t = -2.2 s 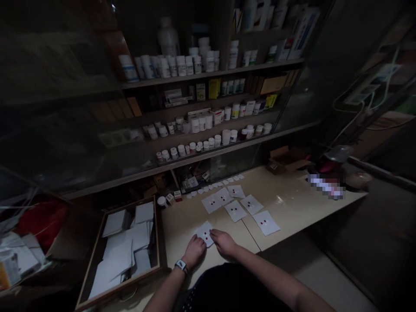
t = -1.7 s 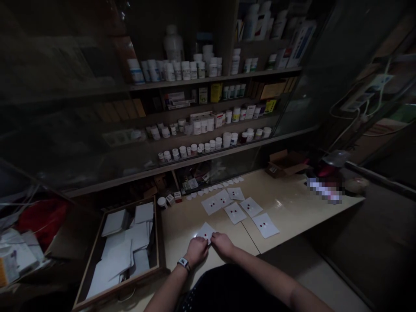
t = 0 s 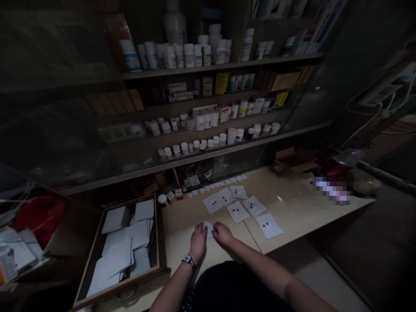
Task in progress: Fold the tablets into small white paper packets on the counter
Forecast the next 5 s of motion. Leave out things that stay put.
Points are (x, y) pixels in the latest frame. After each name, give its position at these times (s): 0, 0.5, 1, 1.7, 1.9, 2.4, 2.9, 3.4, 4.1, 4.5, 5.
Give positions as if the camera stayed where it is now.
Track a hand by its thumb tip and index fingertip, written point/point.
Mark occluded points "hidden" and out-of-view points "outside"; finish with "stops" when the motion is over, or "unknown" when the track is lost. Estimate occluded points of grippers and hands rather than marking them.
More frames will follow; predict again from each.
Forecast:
left hand: (202, 236)/(207, 229) (211, 244)/(212, 233) (213, 245)/(212, 233) (210, 244)/(209, 235) (209, 247)/(210, 239) (210, 246)/(208, 246) (208, 245)/(208, 244) (209, 245)/(210, 245) (207, 234)/(210, 237) (205, 233)/(207, 226) (208, 235)/(208, 225)
right hand: (214, 231)/(214, 233) (215, 234)/(210, 232) (212, 230)/(206, 226) (216, 233)/(209, 231) (216, 236)/(210, 233) (216, 235)/(211, 233) (217, 233)/(215, 232) (217, 238)/(211, 237) (217, 241)/(210, 236) (212, 233)/(211, 235) (212, 233)/(212, 234)

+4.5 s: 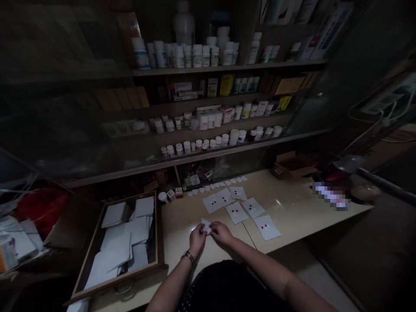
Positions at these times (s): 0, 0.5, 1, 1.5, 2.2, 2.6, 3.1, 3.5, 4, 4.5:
left hand: (204, 232)/(205, 225) (206, 234)/(206, 224) (204, 232)/(203, 222) (200, 229)/(201, 221) (205, 243)/(207, 231) (207, 245)/(207, 231) (206, 246)/(207, 233) stops
right hand: (211, 233)/(209, 234) (210, 232)/(210, 234) (211, 230)/(210, 231) (209, 228)/(209, 229) (210, 228)/(208, 226) (204, 223)/(201, 220) (202, 223)/(198, 221) (200, 221)/(197, 222) (200, 223)/(197, 222) (200, 224)/(198, 225)

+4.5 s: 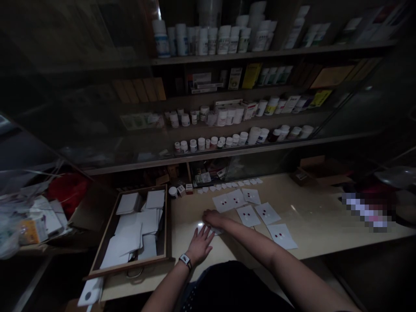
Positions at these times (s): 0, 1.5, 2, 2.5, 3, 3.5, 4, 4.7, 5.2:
right hand: (208, 223)/(206, 223) (212, 227)/(211, 229) (211, 231)/(212, 234) (212, 238)/(209, 233) (215, 243)/(208, 231) (227, 224)/(222, 219) unknown

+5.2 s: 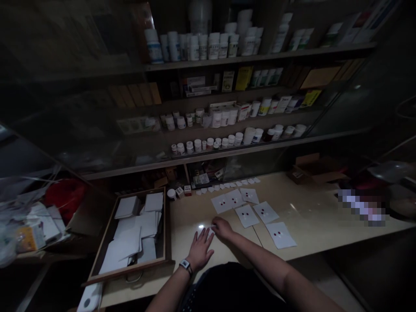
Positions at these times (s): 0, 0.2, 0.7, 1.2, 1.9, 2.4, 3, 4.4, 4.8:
right hand: (213, 228)/(212, 227) (213, 228)/(210, 226) (212, 231)/(212, 233) (215, 238)/(212, 236) (221, 238)/(214, 232) (221, 234)/(218, 232) (218, 228)/(213, 226) (211, 224)/(213, 226) (213, 224)/(214, 227)

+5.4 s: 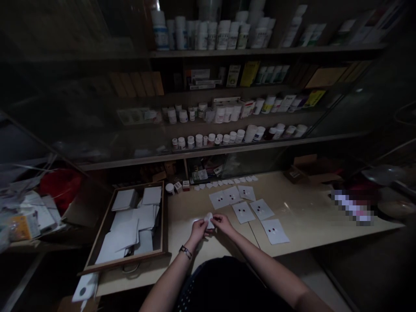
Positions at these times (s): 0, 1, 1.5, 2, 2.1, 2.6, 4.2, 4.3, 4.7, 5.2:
left hand: (211, 219)/(210, 224) (211, 227)/(208, 228) (205, 228)/(208, 230) (205, 226)/(208, 228) (206, 226)/(208, 228) (211, 226)/(209, 230) (211, 226)/(208, 227) (212, 226)/(209, 228) (214, 223)/(211, 225) (215, 223)/(211, 226)

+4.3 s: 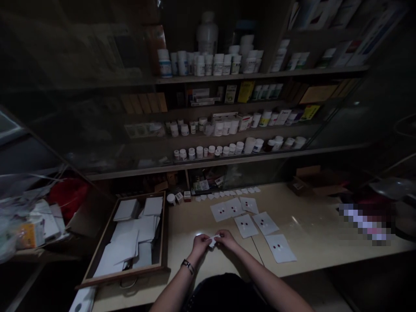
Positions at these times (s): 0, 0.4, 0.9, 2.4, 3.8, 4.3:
left hand: (213, 240)/(210, 242) (214, 236)/(211, 239) (216, 237)/(212, 240) (208, 237)/(204, 229) unknown

